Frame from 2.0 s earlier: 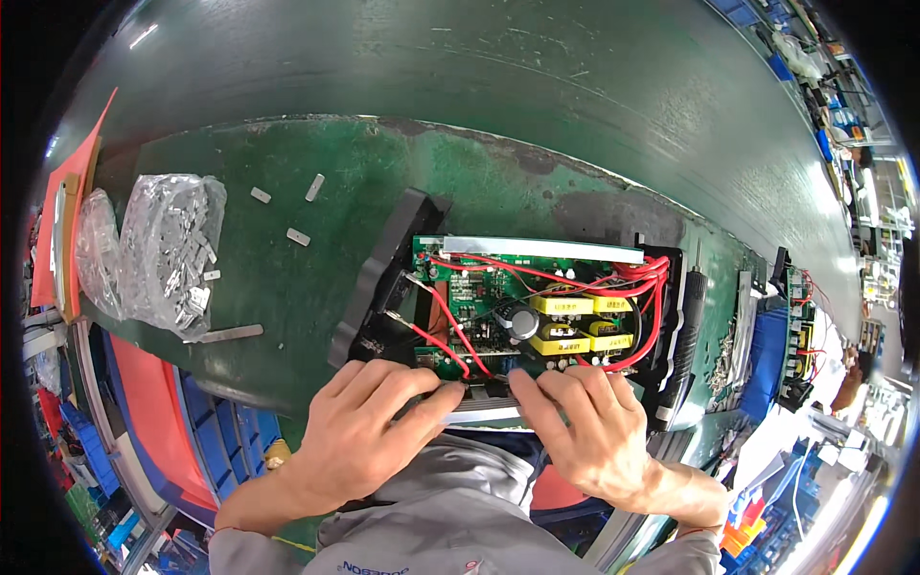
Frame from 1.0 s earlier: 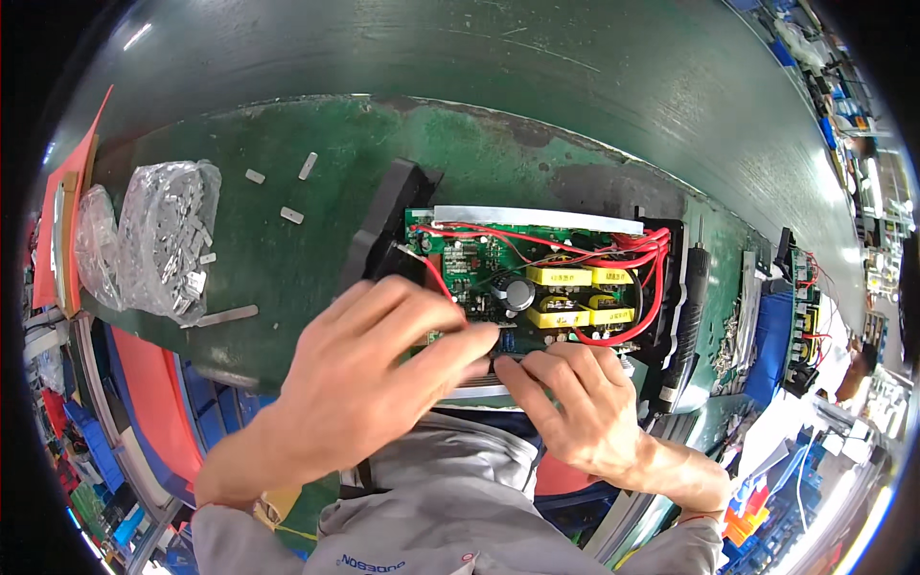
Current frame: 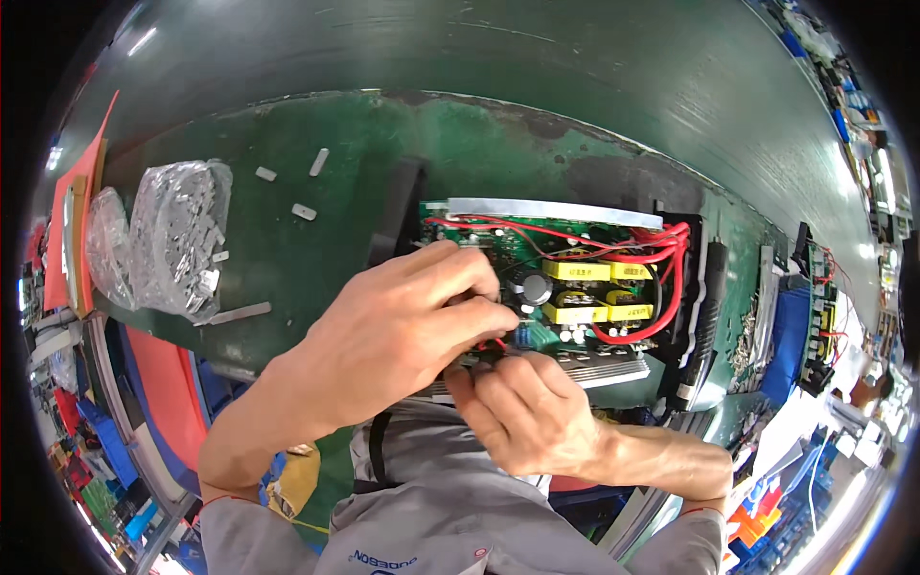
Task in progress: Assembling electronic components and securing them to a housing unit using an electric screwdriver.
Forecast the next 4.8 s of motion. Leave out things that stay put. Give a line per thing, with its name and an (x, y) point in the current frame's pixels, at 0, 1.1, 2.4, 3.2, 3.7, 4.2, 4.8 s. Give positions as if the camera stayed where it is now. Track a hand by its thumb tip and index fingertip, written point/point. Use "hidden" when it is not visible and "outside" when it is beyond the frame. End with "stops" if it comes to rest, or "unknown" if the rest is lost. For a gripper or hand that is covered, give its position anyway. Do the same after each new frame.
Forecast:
circuit board assembly with aluminium heat sinks: (543, 287) (524, 287) (569, 267) (580, 269) (577, 282) (571, 277) (548, 276)
black electric screwdriver: (707, 313) (707, 313) (631, 422) (522, 428) (525, 426) (529, 429) (532, 449)
left hand: (473, 338)/(501, 324) (506, 402)/(544, 369) (522, 357)/(551, 334) (527, 356)/(555, 334) (535, 357)/(562, 338) (528, 356)/(552, 331) (535, 369)/(563, 347)
right hand: (485, 409)/(456, 376) (624, 387)/(636, 360) (577, 477)/(592, 450) (495, 478)/(523, 438) (528, 471)/(527, 437) (527, 476)/(532, 441) (564, 469)/(503, 442)

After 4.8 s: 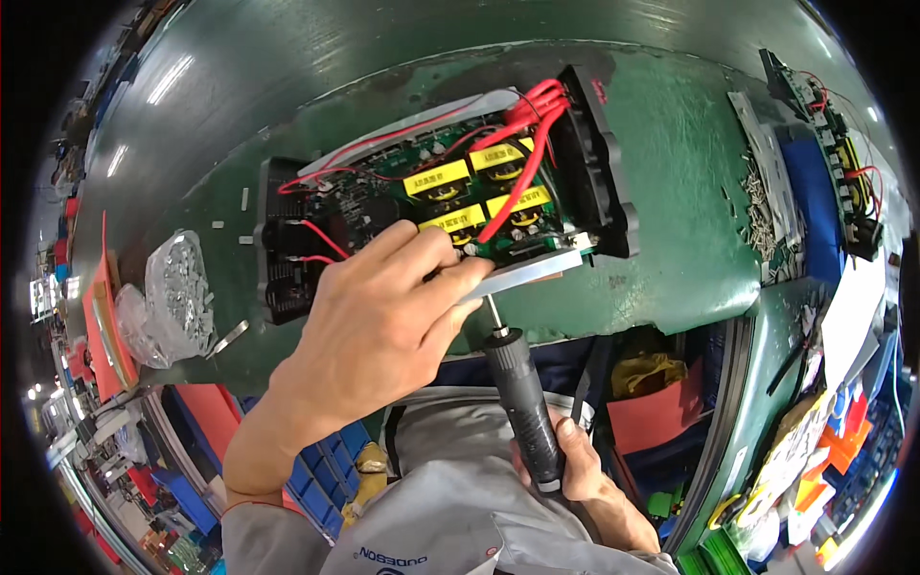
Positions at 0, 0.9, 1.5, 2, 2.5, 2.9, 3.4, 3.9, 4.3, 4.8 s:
circuit board assembly with aluminium heat sinks: (428, 201) (458, 191) (461, 187) (446, 207) (443, 220) (440, 219) (434, 218) (464, 162) (423, 166) (421, 184)
black electric screwdriver: (523, 402) (554, 371) (552, 370) (547, 392) (554, 404) (552, 400) (550, 406) (547, 373) (508, 387) (488, 381)
left hand: (460, 304)/(478, 270) (491, 285)/(496, 255) (488, 285)/(507, 244) (497, 309)/(513, 268) (491, 317)/(506, 274) (488, 318)/(500, 275) (489, 319)/(508, 273) (466, 276)/(472, 224) (378, 304)/(383, 270) (396, 295)/(400, 264)
right hand: (567, 420)/(508, 403) (567, 414)/(559, 373) (566, 419)/(560, 377) (524, 465)/(531, 418) (573, 452)/(535, 440) (589, 441)/(534, 430) (582, 427)/(501, 440) (563, 418)/(541, 385) (532, 431)/(517, 390) (511, 428)/(506, 386)

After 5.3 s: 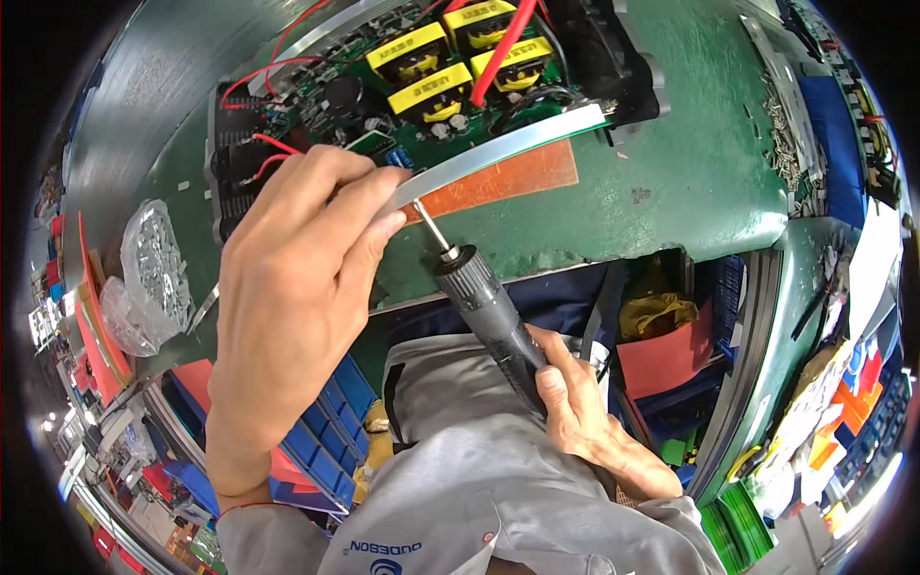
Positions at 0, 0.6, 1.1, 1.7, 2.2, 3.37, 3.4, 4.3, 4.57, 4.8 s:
black electric screwdriver: (492, 316) (510, 356) (518, 383) (552, 360) (532, 344) (470, 330) (468, 330) (492, 350) (503, 364) (511, 377)
left hand: (384, 221)/(381, 180) (388, 259)/(397, 202) (381, 275)/(406, 205) (384, 288)/(397, 217) (352, 300)/(338, 235) (348, 248)/(342, 215) (349, 249)/(342, 216) (372, 271)/(363, 231) (367, 283)/(364, 230) (353, 297)/(361, 231)
right hand: (526, 371)/(515, 324) (561, 398)/(510, 383) (550, 394)/(504, 384) (585, 371)/(557, 360) (558, 375)/(538, 345) (510, 374)/(498, 332) (511, 375)/(498, 332) (549, 378)/(491, 373) (557, 378)/(506, 390) (557, 390)/(512, 397)

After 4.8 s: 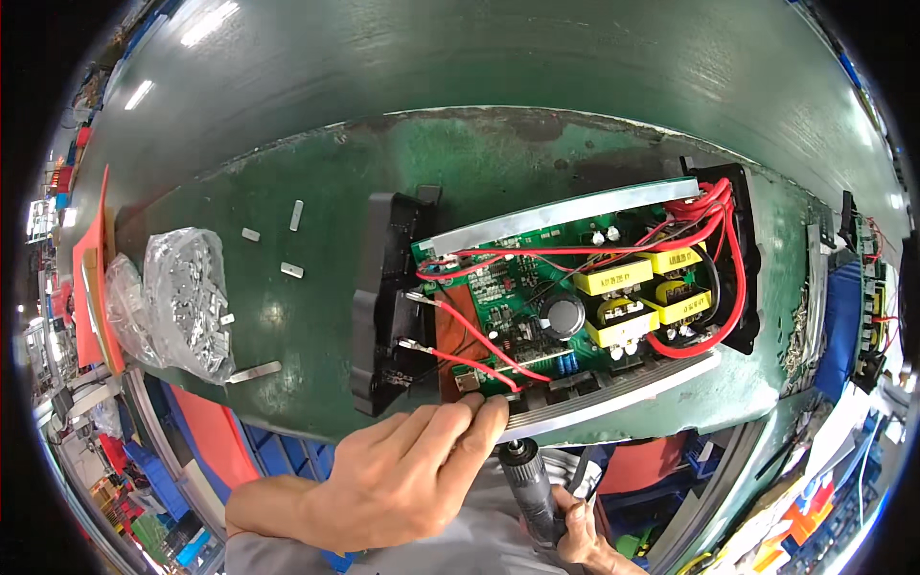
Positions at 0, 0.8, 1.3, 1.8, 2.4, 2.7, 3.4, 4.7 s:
circuit board assembly with aluminium heat sinks: (572, 299) (580, 297) (570, 308) (570, 308) (586, 286) (572, 282) stops
black electric screwdriver: (532, 492) (531, 504) (695, 455) (688, 454) (524, 455) (502, 454) (501, 470) (506, 453)
left hand: (457, 445)/(486, 401) (459, 430)/(487, 392) (371, 459)/(330, 439) (427, 526)/(423, 520) (467, 405)/(482, 370) (467, 407)/(478, 375) (470, 402)/(482, 367) (470, 407)/(481, 379)
right hand: (576, 513)/(523, 503) (567, 503)/(491, 517) (679, 482)/(660, 455) (663, 480)/(660, 443) (508, 503)/(544, 454) (496, 506)/(526, 458) (555, 493)/(490, 478) (531, 490)/(517, 450)

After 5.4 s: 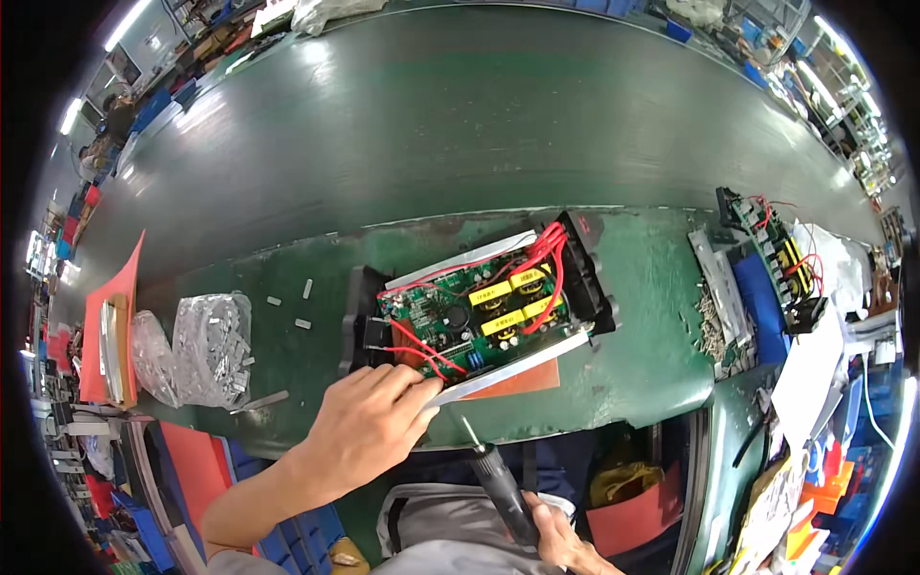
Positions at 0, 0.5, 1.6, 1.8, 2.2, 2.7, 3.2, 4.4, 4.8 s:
circuit board assembly with aluminium heat sinks: (477, 312) (486, 297) (473, 306) (465, 301) (406, 329) (204, 480) (243, 499) hidden hidden
black electric screwdriver: (505, 493) (561, 469) (607, 432) (596, 456) (602, 444) (599, 409) (656, 369) (682, 325) (682, 325)
left hand: (427, 416)/(428, 388) (526, 382)/(565, 303) (547, 295)/(557, 289) (524, 277)/(518, 270) (415, 237)/(443, 221) (143, 473)/(140, 457) (206, 506)/(207, 499) (236, 394)/(236, 388) (181, 411)/(179, 399)
right hand: (533, 507)/(506, 494) (583, 494)/(537, 488) (625, 454)/(587, 439) (615, 472)/(574, 455) (625, 460)/(581, 443) (627, 429)/(586, 407) (690, 391)/(649, 385) (712, 325)/(727, 314) (803, 245)/(816, 259)

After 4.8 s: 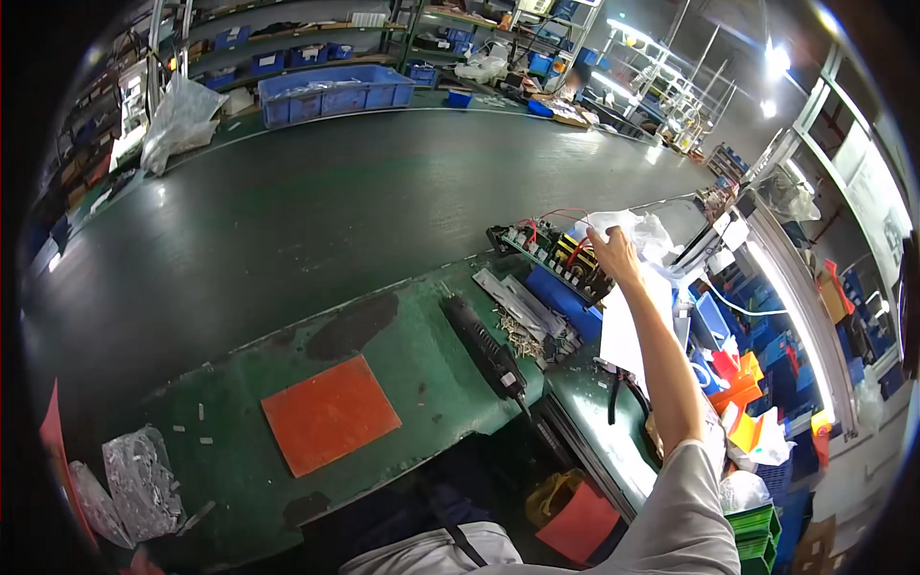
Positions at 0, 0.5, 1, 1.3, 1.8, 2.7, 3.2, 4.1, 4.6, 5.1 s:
circuit board assembly without heat sinks: (558, 259) (562, 246) (452, 186) (341, 345) (329, 397) (328, 405) (328, 403) (340, 412) (329, 412) (325, 405)
left hand: (137, 558)/(130, 546) (313, 435)/(288, 405) (300, 404)/(320, 382) (207, 383)/(274, 350) (256, 446)/(212, 412) (298, 436)/(293, 424) (298, 440)/(293, 426) (300, 408)/(302, 382) (276, 402)/(277, 361) (263, 426)/(263, 402)
right hand: (584, 230)/(605, 233) (596, 221)/(589, 228) (559, 165)/(549, 160) (414, 288)/(407, 283) (401, 346)/(392, 331) (430, 386)/(396, 371) (421, 398)/(383, 386) (441, 397)/(431, 372) (531, 316)/(533, 305) (491, 297)/(499, 277)

